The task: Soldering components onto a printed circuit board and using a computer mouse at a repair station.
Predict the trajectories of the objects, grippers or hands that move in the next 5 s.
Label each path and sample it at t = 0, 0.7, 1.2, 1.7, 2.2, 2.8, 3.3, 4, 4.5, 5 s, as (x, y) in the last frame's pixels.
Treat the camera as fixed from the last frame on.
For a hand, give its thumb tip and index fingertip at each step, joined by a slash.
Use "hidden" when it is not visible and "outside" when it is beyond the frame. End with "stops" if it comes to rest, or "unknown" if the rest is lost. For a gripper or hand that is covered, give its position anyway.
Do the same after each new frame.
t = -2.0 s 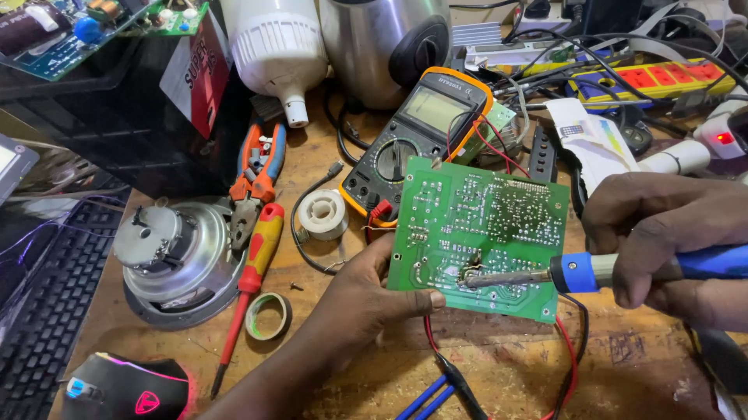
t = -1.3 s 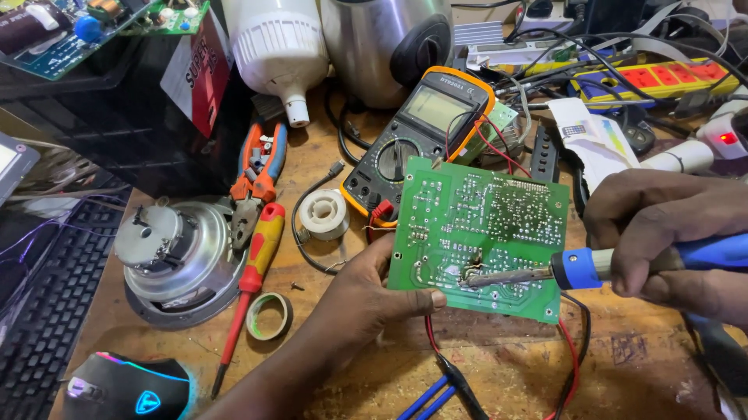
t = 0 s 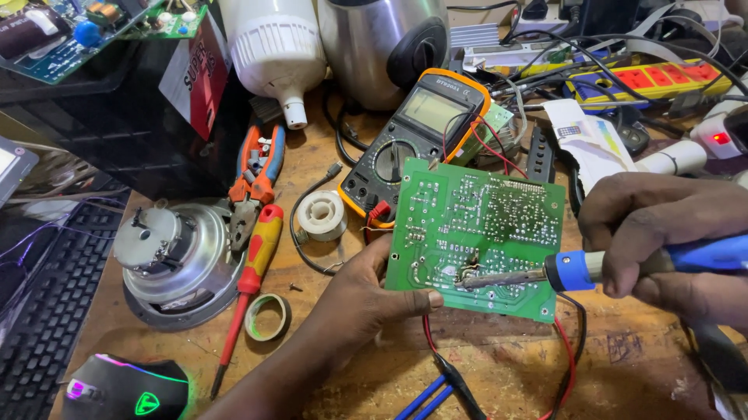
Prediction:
green printed circuit board: (476, 240) (476, 240) (476, 239) (478, 240) (481, 242) (492, 248) (504, 243) (397, 329) stops
blue soldering iron: (611, 266) (611, 264) (625, 246) (673, 219) outside outside outside hidden hidden hidden
black LED computer mouse: (129, 390) (129, 390) (129, 390) (129, 390) (129, 390) (129, 390) (129, 390) (129, 390) (114, 400) (135, 383)
left hand: (444, 299)/(436, 242) (445, 299)/(435, 241) (445, 296)/(438, 244) (443, 298)/(431, 248) (439, 290)/(426, 247) (448, 305)/(439, 243) (456, 301)/(428, 257) (336, 407)/(336, 369) outside outside
right hand: (626, 290)/(616, 306) (629, 285)/(621, 299) (655, 264)/(630, 271) (693, 228)/(653, 230) outside outside outside (484, 383)/(437, 381) outside outside

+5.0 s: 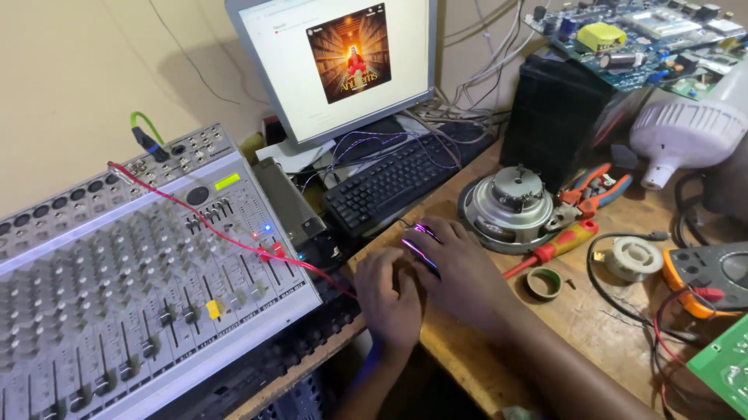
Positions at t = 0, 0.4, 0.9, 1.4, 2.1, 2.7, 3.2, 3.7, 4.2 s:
left hand: (400, 265)/(404, 251) (399, 271)/(408, 258) (401, 272)/(410, 261) (400, 274)/(410, 266) stops

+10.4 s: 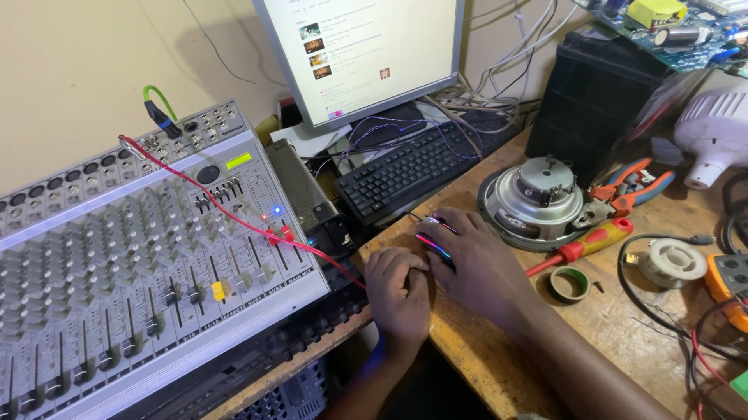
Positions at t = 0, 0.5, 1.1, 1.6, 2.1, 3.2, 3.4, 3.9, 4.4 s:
black LED computer mouse: (439, 240) (439, 240) (438, 240) (439, 241) (439, 239) (456, 248) (456, 248) (456, 248) (446, 238)
left hand: (413, 269)/(428, 271) (413, 270)/(428, 272) (413, 270)/(428, 271) (414, 269)/(429, 271) (413, 269)/(429, 272) (487, 324)/(509, 324) (592, 381)/(629, 381) (570, 340)/(603, 342) (417, 262)/(434, 265)
right hand: (430, 256)/(419, 231) (429, 255)/(418, 229) (429, 255)/(418, 228) (428, 255)/(418, 229) (429, 255)/(418, 229) (532, 337)/(518, 289) (638, 384)/(624, 337) (646, 339)/(613, 329) (434, 255)/(419, 221)

